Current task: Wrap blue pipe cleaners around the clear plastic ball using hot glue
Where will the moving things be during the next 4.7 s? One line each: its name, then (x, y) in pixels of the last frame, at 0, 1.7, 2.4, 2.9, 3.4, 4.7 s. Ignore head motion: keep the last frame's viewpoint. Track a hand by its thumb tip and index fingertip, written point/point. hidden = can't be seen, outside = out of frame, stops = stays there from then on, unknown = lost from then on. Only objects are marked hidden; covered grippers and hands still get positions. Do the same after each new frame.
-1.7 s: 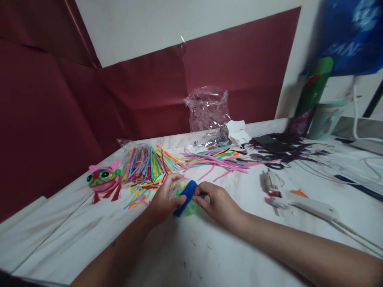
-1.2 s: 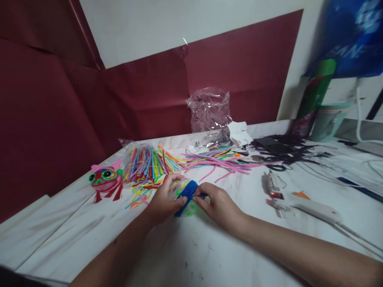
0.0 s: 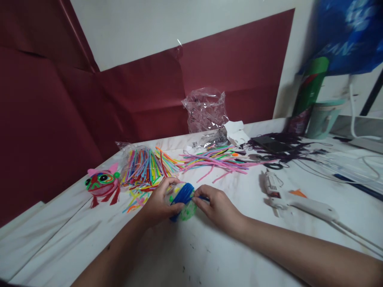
left hand: (184, 205)/(180, 183) (170, 183)/(177, 182) (179, 198)/(175, 184) (180, 207)/(180, 187) (183, 209)/(181, 186) (190, 207)/(183, 185)

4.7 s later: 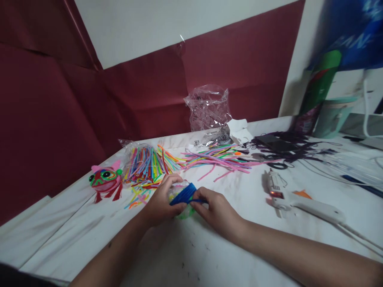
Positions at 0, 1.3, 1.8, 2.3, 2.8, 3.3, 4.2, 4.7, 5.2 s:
clear plastic ball wrapped in blue and green pipe cleaners: (183, 199) (182, 199) (176, 195) (180, 193) stops
white hot glue gun: (294, 200) (294, 200) (294, 200) (294, 189) (294, 178) (241, 199) (229, 209) stops
blue pipe cleaner: (193, 200) (196, 199) (188, 188) (193, 188) (192, 188) (193, 190) (194, 194) stops
left hand: (189, 205)/(183, 183) (186, 205)/(181, 183) (178, 192)/(174, 177) (181, 193)/(176, 176) (181, 195)/(177, 177) (183, 199)/(177, 178) (186, 201)/(179, 179) stops
right hand: (194, 203)/(193, 205) (203, 181)/(208, 187) (259, 139)/(256, 139) unknown

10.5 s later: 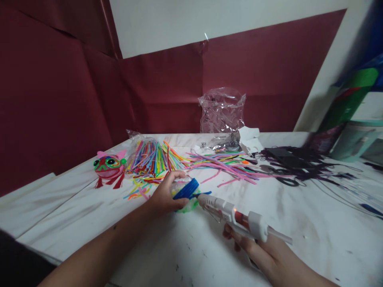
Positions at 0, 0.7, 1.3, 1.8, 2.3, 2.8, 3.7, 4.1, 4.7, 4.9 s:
white hot glue gun: (236, 216) (237, 216) (237, 208) (236, 217) stops
right hand: (235, 228)/(227, 237) (234, 230)/(228, 240) (236, 224)/(230, 232) (235, 232)/(228, 243) (236, 233)/(229, 245) (235, 231)/(229, 242) stops

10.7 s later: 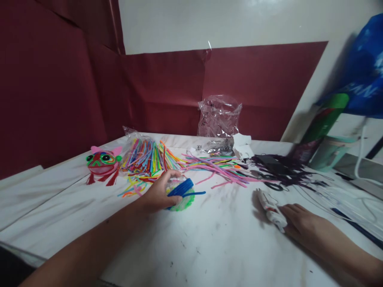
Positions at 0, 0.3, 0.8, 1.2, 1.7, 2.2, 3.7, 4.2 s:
left hand: (182, 200)/(180, 178) (183, 203)/(183, 180) (185, 206)/(183, 182) (186, 207)/(183, 183) (187, 203)/(183, 184) (188, 204)/(183, 184) (187, 201)/(185, 180) (184, 199)/(183, 179)
right hand: (286, 222)/(280, 221) (262, 208)/(253, 202) (201, 200)/(200, 205) (198, 199)/(198, 203) (196, 200)/(196, 202) (197, 199)/(197, 202) (194, 198)/(196, 203) (193, 198)/(195, 203)

